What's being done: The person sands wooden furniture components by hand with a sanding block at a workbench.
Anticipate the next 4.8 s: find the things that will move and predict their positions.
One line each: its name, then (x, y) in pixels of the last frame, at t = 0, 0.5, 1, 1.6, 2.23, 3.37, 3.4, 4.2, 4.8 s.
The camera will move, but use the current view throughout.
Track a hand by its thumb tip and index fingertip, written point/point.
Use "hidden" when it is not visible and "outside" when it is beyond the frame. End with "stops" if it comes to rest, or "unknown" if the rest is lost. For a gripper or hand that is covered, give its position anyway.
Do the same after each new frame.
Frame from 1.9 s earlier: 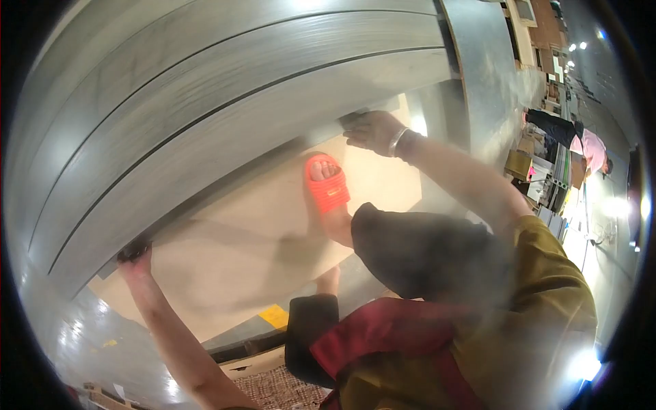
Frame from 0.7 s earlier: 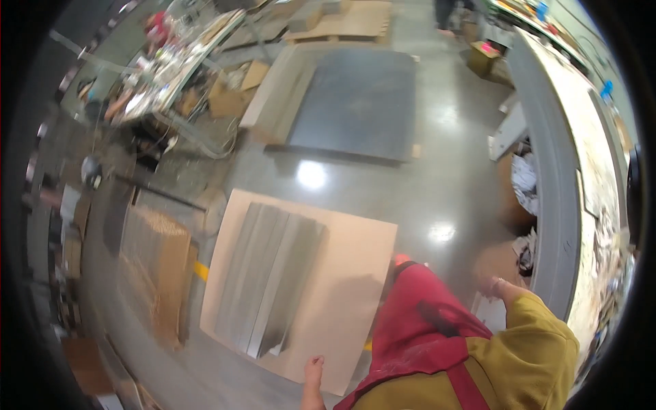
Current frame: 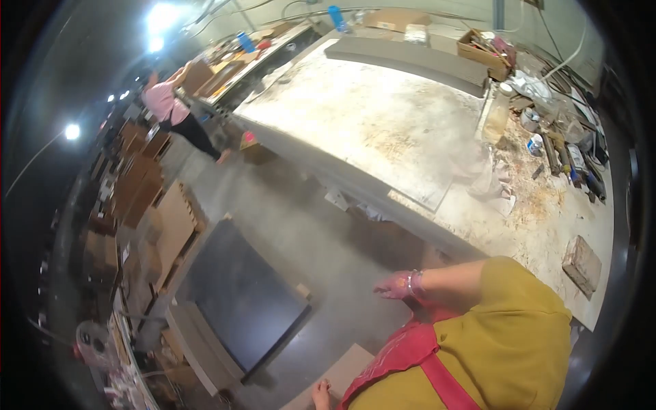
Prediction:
small grey sanding block: hidden (286, 73) hidden hidden (334, 35) (378, 54) (378, 56) (441, 103) (414, 88)
stack of grey wooden slats: (410, 57) (410, 57) (410, 57) (410, 57) (410, 57) (410, 96) stops
left hand: (331, 383)/(326, 378) (278, 316)/(278, 319) (287, 172)/(292, 174) (294, 82)/(294, 75) (357, 97)/(366, 97) (413, 67)/(412, 64) (413, 69)/(411, 66) (378, 96)/(387, 82) (371, 111)/(380, 95)
right hand: (383, 298)/(377, 292) (390, 187)/(387, 173) (407, 158)/(407, 147) (403, 155)/(406, 138) (363, 95)/(356, 96) (404, 136)/(417, 132) (405, 137)/(417, 133) (480, 170)/(488, 173) (456, 162)/(463, 167)

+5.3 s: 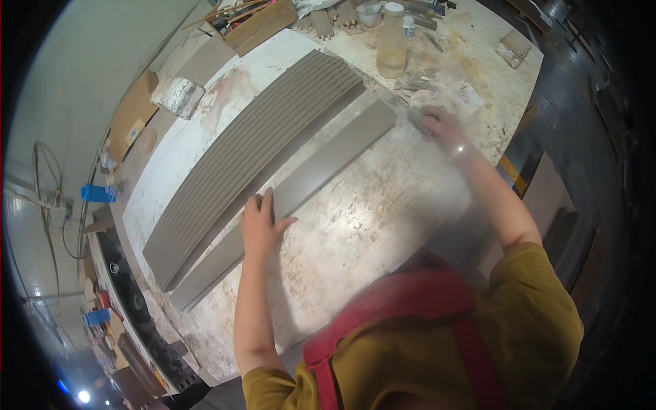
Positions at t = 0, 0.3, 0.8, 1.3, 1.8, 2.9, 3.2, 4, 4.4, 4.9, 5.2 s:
small grey sanding block: (419, 121) (431, 132) (444, 152) (377, 193) (214, 350) (219, 354) (198, 323) (448, 135) (443, 143) (431, 103) (405, 108)
long grey wooden slat: (285, 195) (322, 236) (328, 239) (325, 254) (322, 252) (319, 238) (306, 242) (326, 232) (319, 232) (334, 256) (334, 256)
long grey wooden slat: (280, 193) (281, 197) (281, 197) (281, 197) (281, 197) (281, 197) (281, 197) (281, 197) (281, 197) (281, 197) (293, 202)
left hand: (293, 220)/(268, 193) (336, 255)/(310, 224) (339, 259)/(320, 232) (362, 268)/(340, 239) (307, 300)/(285, 278) (305, 266)/(298, 250) (308, 275)/(283, 260) (323, 272)/(301, 251) (319, 276)/(297, 253) (308, 274)/(290, 253) (288, 231)/(273, 207)
right hand: (422, 120)/(420, 113) (434, 128)/(431, 117) (446, 158)/(446, 147) (382, 203)/(366, 187) (218, 349)/(214, 348) (223, 350)/(220, 352) (196, 319)/(193, 316) (448, 135)/(447, 124) (449, 146)/(444, 137) (426, 105)/(424, 100) (404, 109)/(404, 97)

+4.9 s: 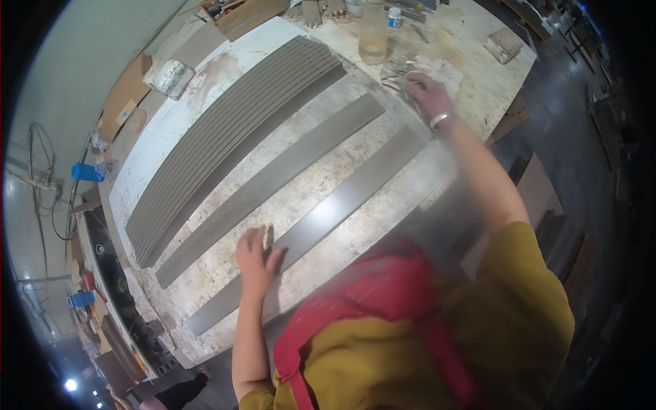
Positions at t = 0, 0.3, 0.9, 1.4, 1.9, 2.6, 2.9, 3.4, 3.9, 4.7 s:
small grey sanding block: (412, 88) (385, 92) (256, 166) (173, 300) (167, 266) (189, 245) (223, 224) (254, 188) (165, 272) (165, 284)
long grey wooden slat: (264, 183) (273, 184) (263, 212) (249, 225) (236, 240) (214, 257) (223, 248) (218, 218) (231, 214) (231, 227)
left hand: (279, 252)/(262, 229) (263, 208)/(249, 184) (256, 232)/(233, 210) (243, 231)/(219, 214) (253, 248)/(229, 232) (241, 285)/(239, 275) (242, 253)/(222, 236) (227, 219)/(218, 213) (245, 215)/(234, 199) (239, 225)/(231, 211)
right hand: (406, 90)/(406, 86) (384, 92)/(385, 81) (259, 176)/(248, 166) (177, 299)/(175, 299) (168, 268)/(164, 261) (193, 245)/(185, 238) (219, 220)/(217, 208) (250, 193)/(249, 169) (169, 274)/(160, 272) (170, 283)/(169, 284)

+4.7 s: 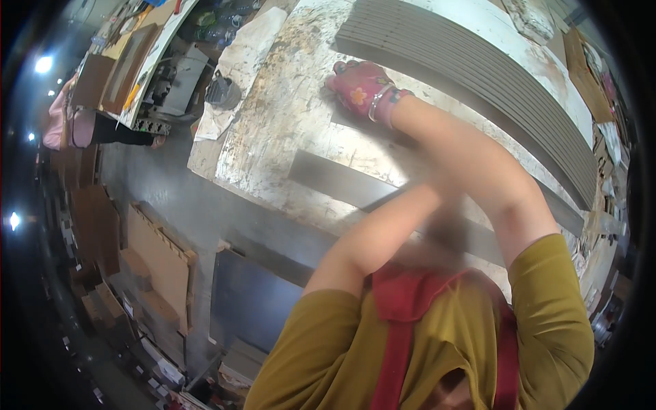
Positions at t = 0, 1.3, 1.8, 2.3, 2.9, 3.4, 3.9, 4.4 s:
small grey sanding block: (333, 84) (572, 233) (565, 280) (570, 267) (581, 259) (579, 232) (552, 241) (582, 233)
long grey wooden slat: (430, 215) (430, 215) (430, 215) (430, 215) (432, 192) (438, 162) (423, 240) (423, 225)
long grey wooden slat: (466, 159) (513, 184) (510, 200) (515, 199) (512, 200) (475, 170) (449, 240) (430, 190)
left hand: (484, 176)/(491, 159) (497, 191)/(512, 163) (493, 203)/(502, 179) (492, 199)/(502, 177) (473, 227)/(488, 215) (499, 205)/(509, 194) (477, 264)/(489, 255) (494, 171)/(515, 142)
right hand: (345, 92)/(336, 90) (573, 233)/(573, 229) (569, 283)/(570, 276) (574, 272)/(574, 262) (585, 264)/(586, 255) (583, 236)/(586, 226) (553, 244)/(552, 233) (583, 233)/(586, 228)

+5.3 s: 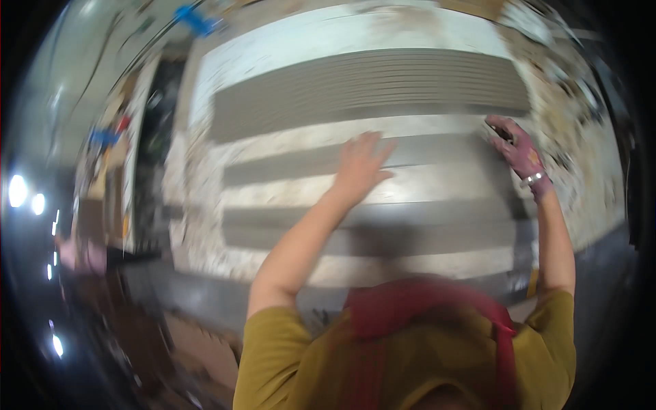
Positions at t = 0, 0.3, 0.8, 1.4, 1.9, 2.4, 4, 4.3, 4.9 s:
small grey sanding block: (497, 131) (284, 145) (217, 159) (227, 145) (214, 152) (215, 169) (556, 197) (555, 199) (564, 194)
long grey wooden slat: (384, 241) (384, 241) (384, 241) (384, 241) (384, 241) (384, 241) (384, 241) (393, 235) (386, 211)
long grey wooden slat: (384, 216) (384, 216) (384, 216) (384, 216) (384, 216) (384, 216) (384, 216) (412, 209) (399, 204)
long grey wooden slat: (374, 154) (362, 156) (351, 158) (344, 163) (344, 169) (339, 171) (419, 149) (426, 152) (426, 152)
left hand: (389, 174)/(392, 142) (352, 177)/(338, 145) (362, 168)/(348, 139) (346, 184)/(335, 152) (351, 194)/(354, 173) (350, 195)/(345, 176) (363, 159)/(362, 154) (390, 257)/(403, 208) (379, 230)/(388, 207)
right hand: (494, 140)/(489, 121) (288, 147)/(277, 134) (223, 166)/(222, 163) (235, 148)/(223, 141) (221, 153)/(211, 146) (221, 170)/(219, 169) (563, 200)/(560, 191) (559, 204)/(558, 196) (569, 201)/(569, 192)

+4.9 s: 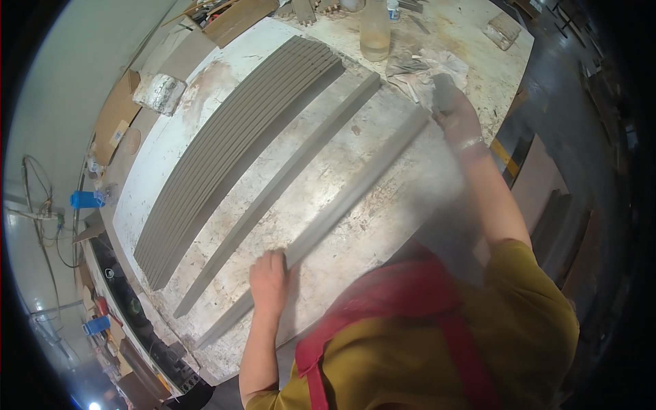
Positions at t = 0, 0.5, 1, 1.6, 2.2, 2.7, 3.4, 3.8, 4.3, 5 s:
small grey sanding block: (443, 93) (425, 97) (388, 109) (377, 123) (371, 114) (354, 66) (235, 192) (181, 313) (156, 293) (170, 278)
long grey wooden slat: (316, 235) (287, 210) (329, 253) stops
long grey wooden slat: (311, 229) (282, 204) (327, 248) stops
long grey wooden slat: (271, 193) (273, 197) (306, 260) (309, 253) (320, 244) stops
long grey wooden slat: hidden hidden hidden hidden hidden (259, 181) (245, 238) (246, 235) (236, 236) (234, 234)
left hand: (292, 271)/(280, 252) (272, 241)/(256, 220) (331, 265)/(314, 241) (212, 336)/(216, 337) (223, 201)/(194, 188) (246, 218)/(229, 197) (262, 251)/(238, 229) (251, 220)/(237, 209) (243, 222)/(241, 218) (242, 239)/(236, 226)
right hand: (451, 95)/(447, 86) (435, 94)/(427, 86) (397, 109)/(388, 90) (382, 121)/(373, 107) (375, 120)/(373, 100) (357, 70)/(360, 61) (243, 197)/(229, 188) (185, 312)/(182, 314) (159, 292)/(153, 294) (175, 281)/(165, 276)

